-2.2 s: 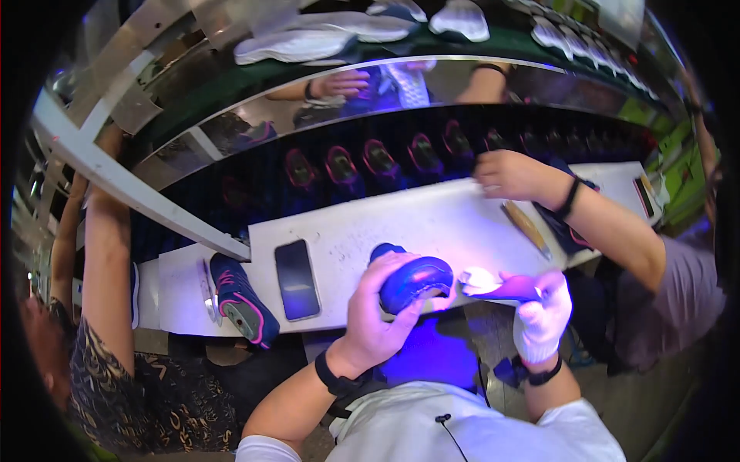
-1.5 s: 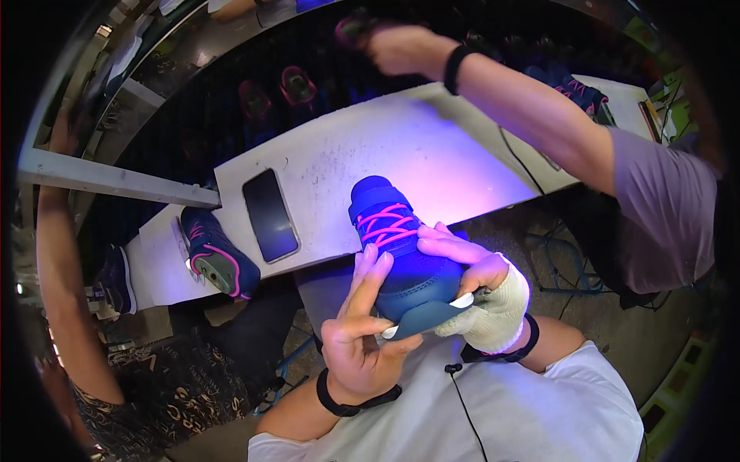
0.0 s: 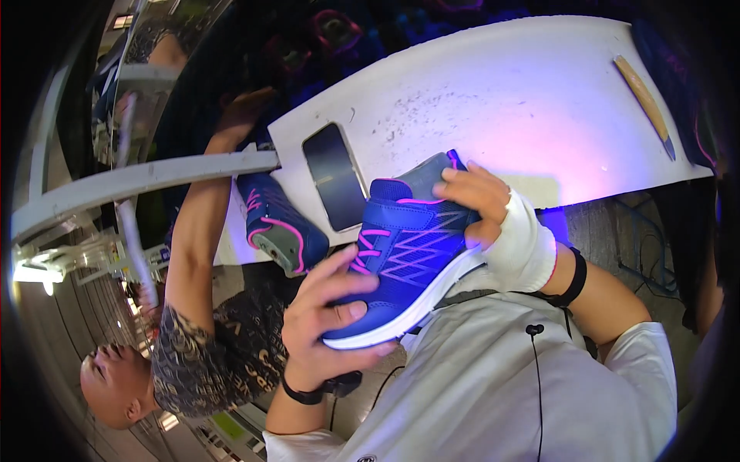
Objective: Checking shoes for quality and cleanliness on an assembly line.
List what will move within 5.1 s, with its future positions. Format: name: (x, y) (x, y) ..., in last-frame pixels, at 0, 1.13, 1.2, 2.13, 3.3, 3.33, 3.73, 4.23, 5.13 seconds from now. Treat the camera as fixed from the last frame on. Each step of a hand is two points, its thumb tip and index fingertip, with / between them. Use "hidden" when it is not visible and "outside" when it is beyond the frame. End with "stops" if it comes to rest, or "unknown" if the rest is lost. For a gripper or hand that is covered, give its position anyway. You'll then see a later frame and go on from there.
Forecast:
navy shoe upper with pink laces: (399, 248) (534, 217) (535, 216) (529, 149) (559, 123) (579, 137) (579, 203) (444, 240) (454, 230)
white shoe sole: (422, 303) (550, 301) (552, 298) (517, 202) (598, 98) (616, 113) (631, 202) (468, 279) (482, 264)
left hand: (398, 338)/(363, 297) (532, 292)/(512, 260) (548, 296)/(525, 271) (464, 245)/(454, 141) (580, 207)/(503, 112) (587, 224)/(521, 122) (595, 264)/(600, 227) (455, 323)/(403, 257) (425, 295)/(382, 259)
right hand: (466, 231)/(467, 222) (546, 363)/(585, 265) (553, 365)/(597, 263) (595, 179)/(584, 169) (621, 87)/(505, 31) (646, 120)/(520, 39) (653, 295)/(619, 197) (476, 273)/(482, 201) (524, 248)/(515, 180)

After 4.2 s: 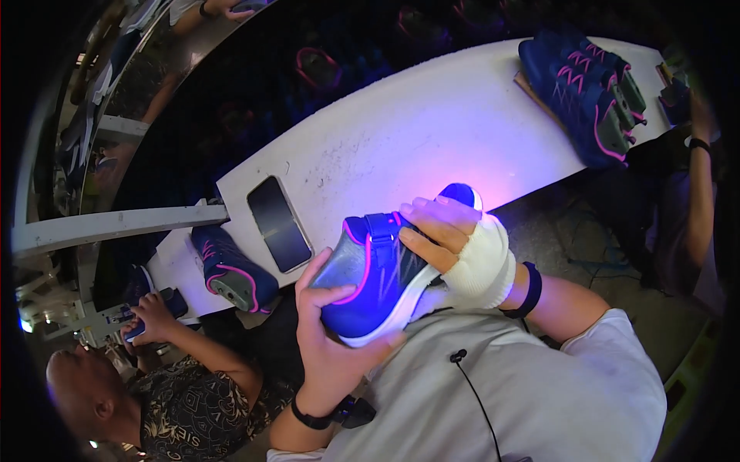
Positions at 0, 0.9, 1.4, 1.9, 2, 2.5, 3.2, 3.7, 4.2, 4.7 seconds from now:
navy shoe upper with pink laces: (379, 268) (388, 260) (381, 253) (382, 244) (397, 247) hidden hidden hidden hidden hidden
white shoe sole: (407, 298) (420, 285) (418, 275) (409, 262) (423, 272) hidden hidden hidden hidden hidden
navy shoe upper with pink laces: hidden hidden hidden hidden hidden hidden hidden hidden (180, 310) (368, 187)
white shoe sole: hidden hidden hidden hidden hidden hidden (87, 105) (90, 95) (136, 12) (520, 181)
left hand: (404, 339)/(346, 288) (373, 321)/(329, 294) (359, 313)/(320, 285) (349, 298)/(322, 270) (345, 301)/(334, 264) (286, 315)/(264, 264) (192, 163)/(186, 167) (165, 189)/(173, 182) (234, 345)/(203, 316) (342, 229)/(357, 213)
right hand: (414, 293)/(407, 230) (455, 264)/(439, 208) (456, 224)/(430, 199) (470, 224)/(436, 187) (474, 268)/(456, 198) unknown

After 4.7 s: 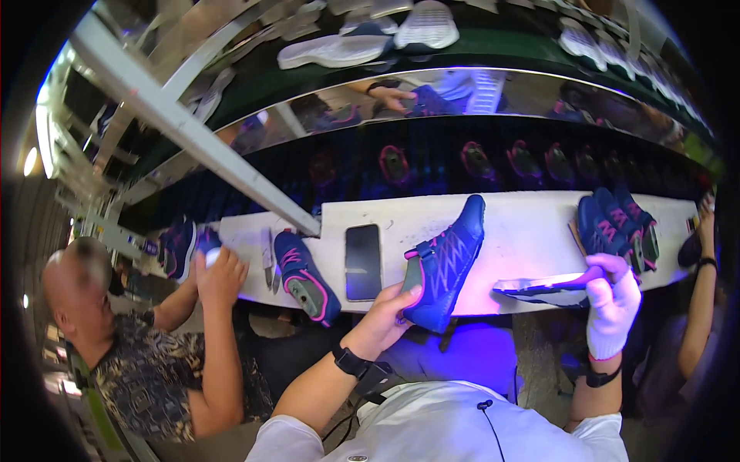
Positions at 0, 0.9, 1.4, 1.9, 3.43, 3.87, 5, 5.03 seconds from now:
navy shoe upper with pink laces: (445, 266) (470, 289) (470, 314) (461, 326) (409, 321) (490, 313) (500, 289) (501, 278)
white shoe sole: (549, 289) (540, 314) (480, 364) (463, 379) (419, 356) (491, 360) (497, 314) (494, 309)
left hand: (416, 286)/(427, 281) (471, 312)/(460, 281) (469, 385)/(448, 355) (457, 386)/(449, 344) (411, 367)/(407, 288) (471, 359)/(466, 335) (457, 326)/(465, 275) (450, 325)/(457, 265)
right hand: (588, 283)/(588, 270) (551, 350)/(568, 318) (476, 375)/(505, 347) (454, 390)/(473, 363) (434, 331)/(448, 315) (491, 397)/(503, 340) (539, 318)/(545, 297) (544, 302)/(543, 289)

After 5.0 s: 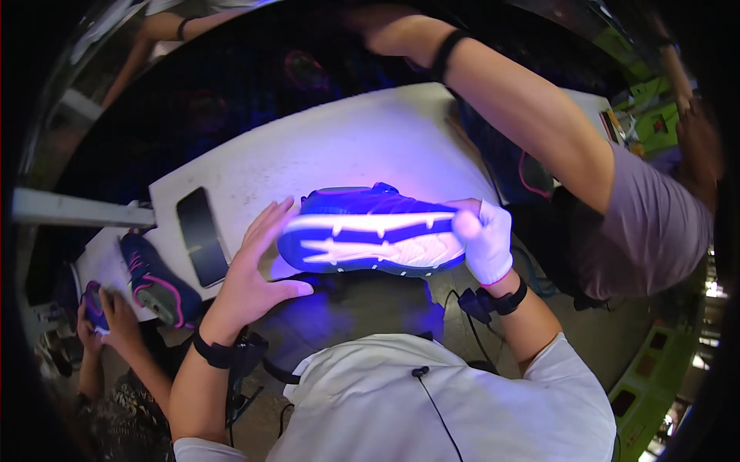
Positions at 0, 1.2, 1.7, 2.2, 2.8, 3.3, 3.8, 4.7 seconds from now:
navy shoe upper with pink laces: (370, 203) (388, 171) (439, 243) (391, 285) (299, 293) (311, 282) (300, 269) hidden
white shoe sole: (372, 245) (419, 150) (477, 220) (439, 331) (325, 326) (333, 316) (324, 302) hidden
left hand: (319, 283)/(302, 205) (403, 226)/(340, 154) (461, 273)/(437, 234) (406, 379)/(399, 312) (304, 347)/(261, 314) (286, 356)/(251, 315) (291, 320)/(269, 272) (141, 159)/(133, 160)
right hand: (437, 222)/(432, 204) (418, 112)/(349, 79) (521, 243)/(449, 170) (414, 363)/(419, 276) (339, 339)/(324, 269) (357, 304)/(357, 239) (368, 278)/(354, 228) unknown

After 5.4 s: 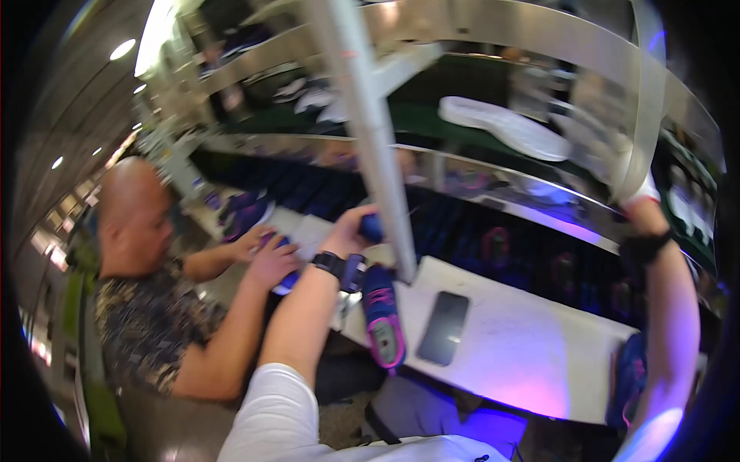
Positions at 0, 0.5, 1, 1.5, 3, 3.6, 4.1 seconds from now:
navy shoe upper with pink laces: (372, 226) (486, 384) (536, 358) (562, 395) (502, 403) (477, 385) (508, 397)
white shoe sole: (592, 148) (646, 252) (582, 419) (556, 437) (474, 444) (463, 415) (490, 433)
left hand: (374, 212)/(381, 211) (447, 395)/(461, 376) (555, 373)/(547, 351) (549, 416)/(558, 394) outside/(491, 419) (455, 420)/(469, 360) (477, 424)/(508, 385)
right hand: (592, 153)/(592, 141) (670, 328)/(680, 313) (592, 436)/(611, 418) (558, 456)/(585, 438) (484, 442)/(510, 428) (482, 407)/(497, 403) (508, 420)/(532, 410)

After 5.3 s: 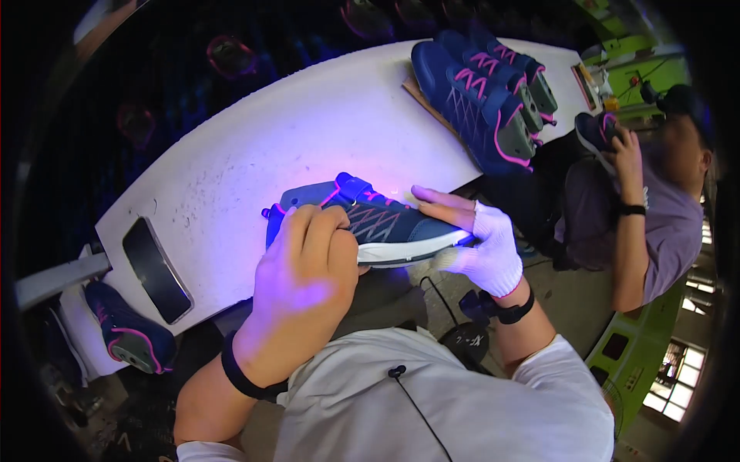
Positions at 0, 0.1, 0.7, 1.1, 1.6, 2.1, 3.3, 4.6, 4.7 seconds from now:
navy shoe upper with pink laces: (364, 222) (361, 222) (212, 215) (197, 218) (288, 199) (403, 242) (251, 303) hidden hidden
white shoe sole: (393, 252) (392, 252) (265, 181) (278, 164) (329, 156) (454, 210) (290, 325) hidden hidden
left hand: (349, 274)/(342, 250) (352, 275)/(342, 243) (273, 278)/(214, 153) (235, 256)/(196, 181) (337, 258)/(239, 184) (428, 269)/(421, 230) (251, 373)/(212, 343) (174, 102)/(147, 123) (159, 94)/(151, 107)
right hand: (423, 264)/(422, 208) (421, 267)/(421, 211) (253, 253)/(230, 96) (300, 27)/(212, 63) (310, 176)/(246, 83) (548, 237)/(415, 158) (322, 329)/(300, 231) unknown

